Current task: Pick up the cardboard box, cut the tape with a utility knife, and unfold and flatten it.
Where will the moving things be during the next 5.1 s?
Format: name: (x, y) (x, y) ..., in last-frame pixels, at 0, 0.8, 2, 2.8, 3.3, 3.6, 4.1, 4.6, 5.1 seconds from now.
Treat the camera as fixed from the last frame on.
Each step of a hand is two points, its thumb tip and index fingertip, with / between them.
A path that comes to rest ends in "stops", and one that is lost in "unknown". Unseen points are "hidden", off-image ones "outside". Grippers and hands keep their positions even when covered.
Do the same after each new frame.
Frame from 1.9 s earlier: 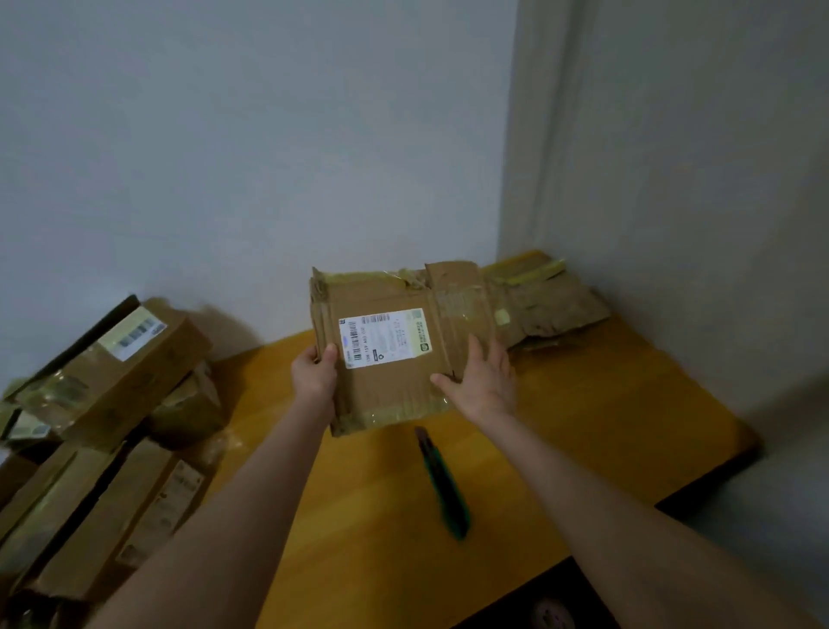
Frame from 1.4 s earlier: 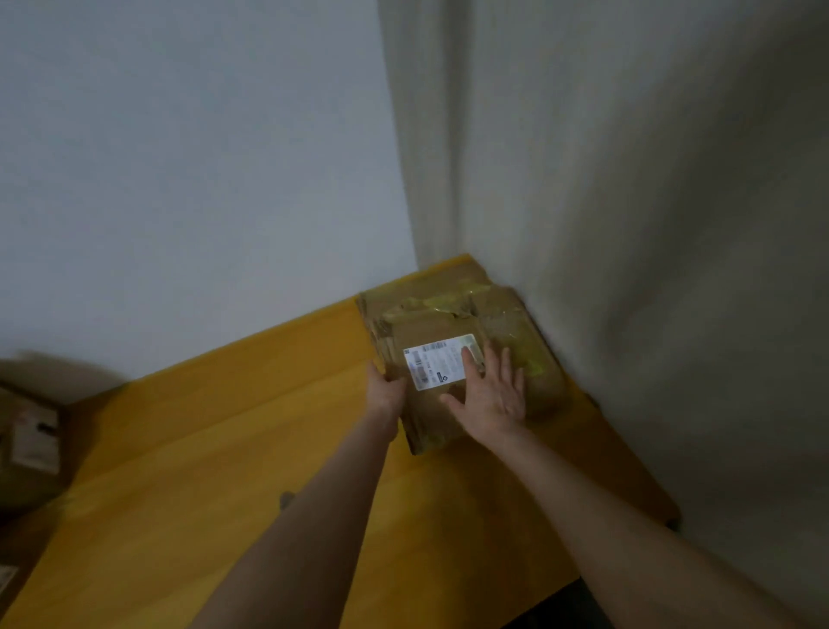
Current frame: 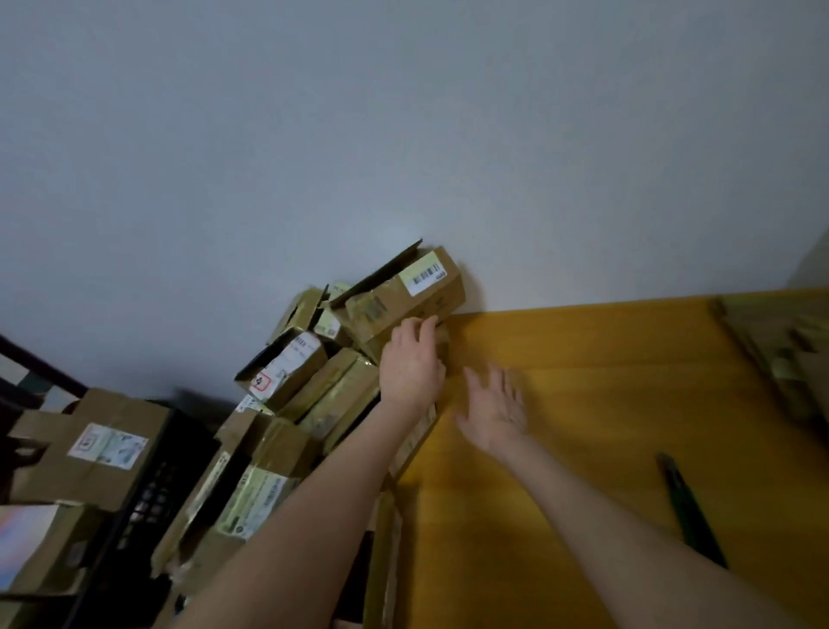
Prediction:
cardboard box with small barcode sticker: (399, 298) (408, 282) (526, 424) (518, 442) (504, 438) stops
green utility knife: (692, 516) (692, 516) (692, 516) (611, 522) (610, 490) (605, 515) (606, 508) (607, 524) (610, 537)
left hand: (434, 356)/(429, 312) (389, 265)/(380, 263) (543, 437)/(516, 381) (521, 490)/(526, 408) (497, 489)/(523, 408) stops
right hand: (456, 405)/(469, 360) (456, 388)/(485, 355) (544, 443)/(549, 458) (611, 515)/(622, 514) (596, 468)/(615, 445) (589, 487)/(595, 446) (586, 481)/(592, 441) (588, 493)/(591, 465) (598, 508)/(592, 483)

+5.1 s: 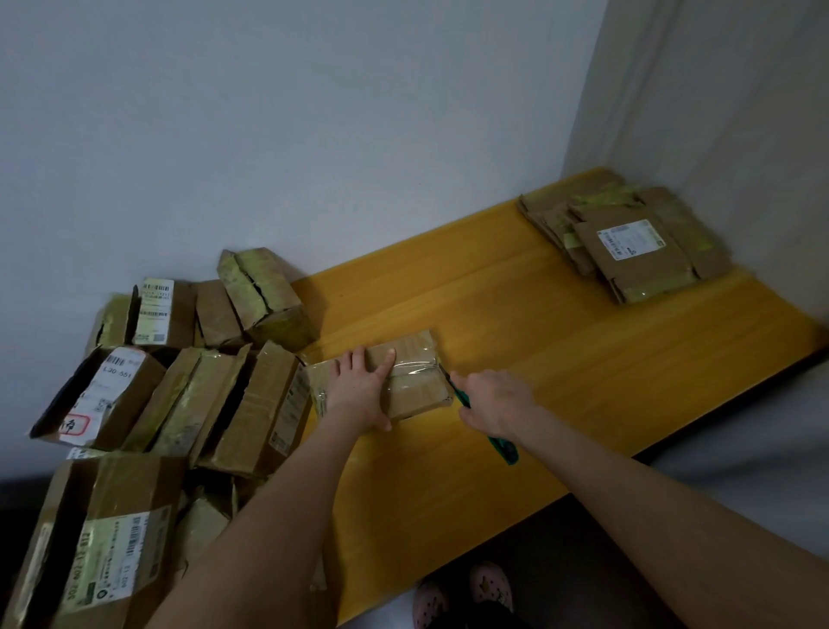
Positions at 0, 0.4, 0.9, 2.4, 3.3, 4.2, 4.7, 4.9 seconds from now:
cardboard box with small barcode sticker: (380, 379) (376, 381) (391, 409) (391, 378) (349, 341) (384, 366) (381, 376) (381, 356)
green utility knife: (481, 415) (482, 391) (435, 391) (421, 379) (447, 395) (441, 355) (451, 349) (473, 350)
left hand: (390, 423)/(391, 345) (394, 422)/(378, 345) (389, 386)/(360, 371) (368, 363)/(343, 355) (334, 324)/(297, 324) (389, 404)/(377, 322) (393, 418)/(398, 331) (405, 398)/(389, 311)
right hand: (466, 397)/(458, 380) (463, 376)/(471, 348) (430, 381)/(443, 384) (411, 364)/(404, 326) (429, 384)/(420, 352) (435, 358)/(440, 359) (444, 355)/(451, 352) (463, 351)/(472, 349)

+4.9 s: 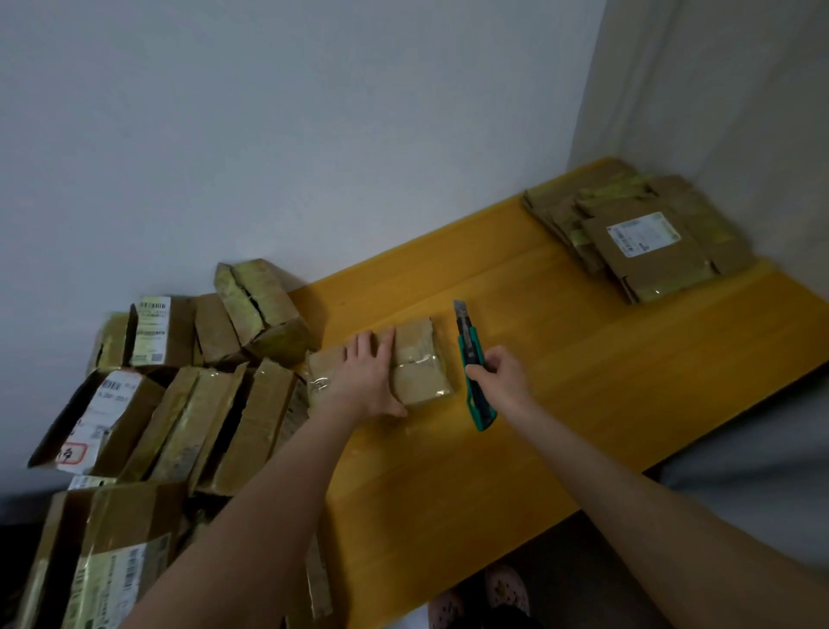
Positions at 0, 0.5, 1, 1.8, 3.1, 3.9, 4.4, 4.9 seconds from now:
cardboard box with small barcode sticker: (381, 370) (381, 376) (385, 377) (398, 352) (414, 407) (406, 386) (403, 362) (406, 391)
green utility knife: (474, 367) (481, 404) (489, 420) (500, 407) (505, 435) stops
left hand: (407, 413)/(389, 323) (406, 421)/(394, 330) (408, 419)/(405, 333) (444, 380)/(394, 313) (404, 398)/(364, 357) (366, 348)/(370, 370) (321, 324)/(338, 338) (380, 315)/(377, 338)
right hand: (466, 363)/(475, 361) (470, 394)/(471, 366) (475, 411)/(475, 377) (491, 399)/(505, 387) (429, 400)/(440, 416) (410, 371)/(473, 354) (466, 342)/(503, 340) (434, 360)/(466, 289)

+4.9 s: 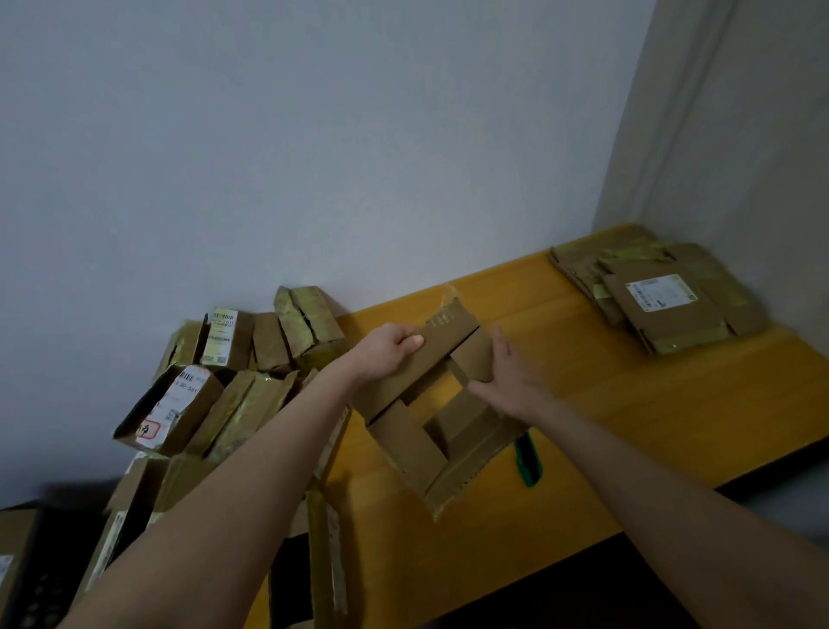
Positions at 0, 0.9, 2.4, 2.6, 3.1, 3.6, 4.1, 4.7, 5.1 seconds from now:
cardboard box with small barcode sticker: (438, 405) (463, 366) (426, 388) (428, 381) (443, 377) (435, 370) (456, 372) (435, 369) (438, 378)
left hand: (422, 335)/(418, 354) (394, 374)/(370, 342) (381, 374)/(328, 339) (382, 372)/(338, 334) (353, 328)/(377, 342) (383, 356)/(384, 340) (379, 385)/(401, 376) (407, 369)/(370, 361) (385, 382)/(369, 374)
right hand: (464, 381)/(496, 322) (528, 353)/(528, 368) (497, 362)/(489, 371) (498, 355)/(491, 364) (545, 342)/(500, 364) (500, 348)/(489, 353) (470, 371)/(497, 382) (496, 362)/(500, 364) (506, 364)/(501, 367)

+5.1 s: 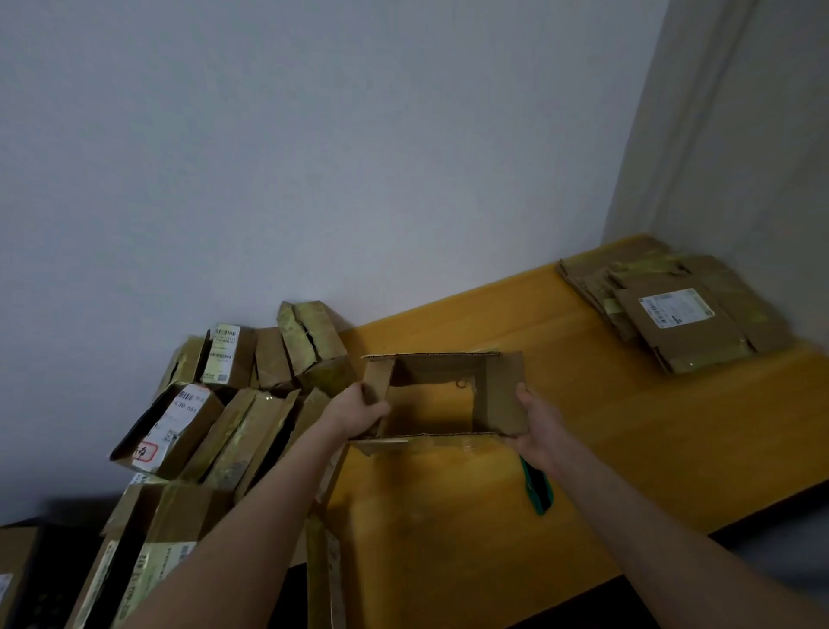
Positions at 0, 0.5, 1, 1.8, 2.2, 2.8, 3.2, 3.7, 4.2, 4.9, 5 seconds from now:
cardboard box with small barcode sticker: (443, 399) (441, 359) (460, 399) (436, 385) (409, 393) (460, 443) (458, 439) (455, 432) (456, 442) (439, 364) (454, 342)
left hand: (387, 404)/(372, 395) (339, 344)/(358, 348) (382, 381)/(372, 404) (362, 402)/(352, 394) (359, 385)/(346, 377) (402, 469)/(359, 428) (445, 448)/(433, 411) (446, 452)/(431, 420) (408, 454)/(376, 419) (360, 328)/(362, 329) (368, 313)/(367, 312)
right hand: (513, 386)/(508, 387) (536, 368)/(517, 366) (516, 380)/(519, 401) (524, 385)/(531, 401) (492, 427)/(514, 411) (466, 462)/(476, 419) (454, 451)/(460, 412) (450, 453)/(459, 414) (466, 460)/(469, 416) (508, 391)/(561, 377) (525, 368)/(577, 364)

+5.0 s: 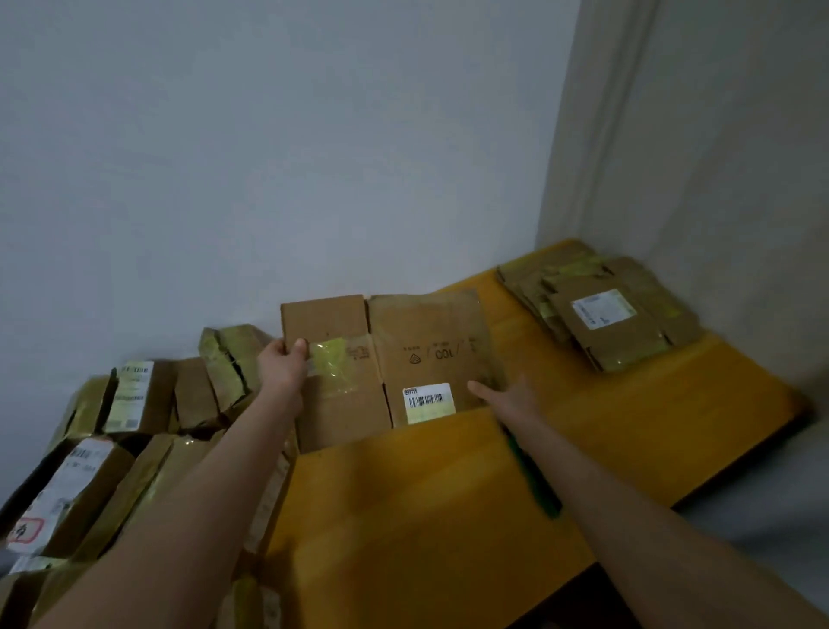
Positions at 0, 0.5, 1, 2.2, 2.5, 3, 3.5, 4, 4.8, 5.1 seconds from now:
cardboard box with small barcode sticker: (389, 367) (529, 265) (595, 247) (557, 269) stops
green utility knife: (534, 473) (534, 473) (534, 473) (534, 473) (534, 473) (534, 473) (534, 473) (530, 464) (407, 419) (392, 399)
taped cardboard box with large shipping label: (237, 503) (237, 503) (237, 503) (237, 503) (222, 501) (247, 489) (286, 485) (398, 441) (319, 424) (314, 427)
left hand: (297, 339)/(297, 338) (466, 284)/(450, 266) (543, 267)/(536, 258) (252, 400)/(225, 385) (252, 471)/(209, 438) (271, 461)/(243, 414) (311, 480)/(276, 411) (422, 455)/(398, 387) (293, 417)/(303, 425) (285, 412)/(276, 399)
right hand: (465, 383)/(516, 374) (582, 274)/(607, 242) (564, 287)/(567, 267) (286, 422)/(289, 402) (274, 449)/(279, 428) (331, 464)/(343, 433) (376, 476)/(389, 446) (501, 466)/(518, 438) (388, 417)/(389, 422) (369, 395)/(365, 401)

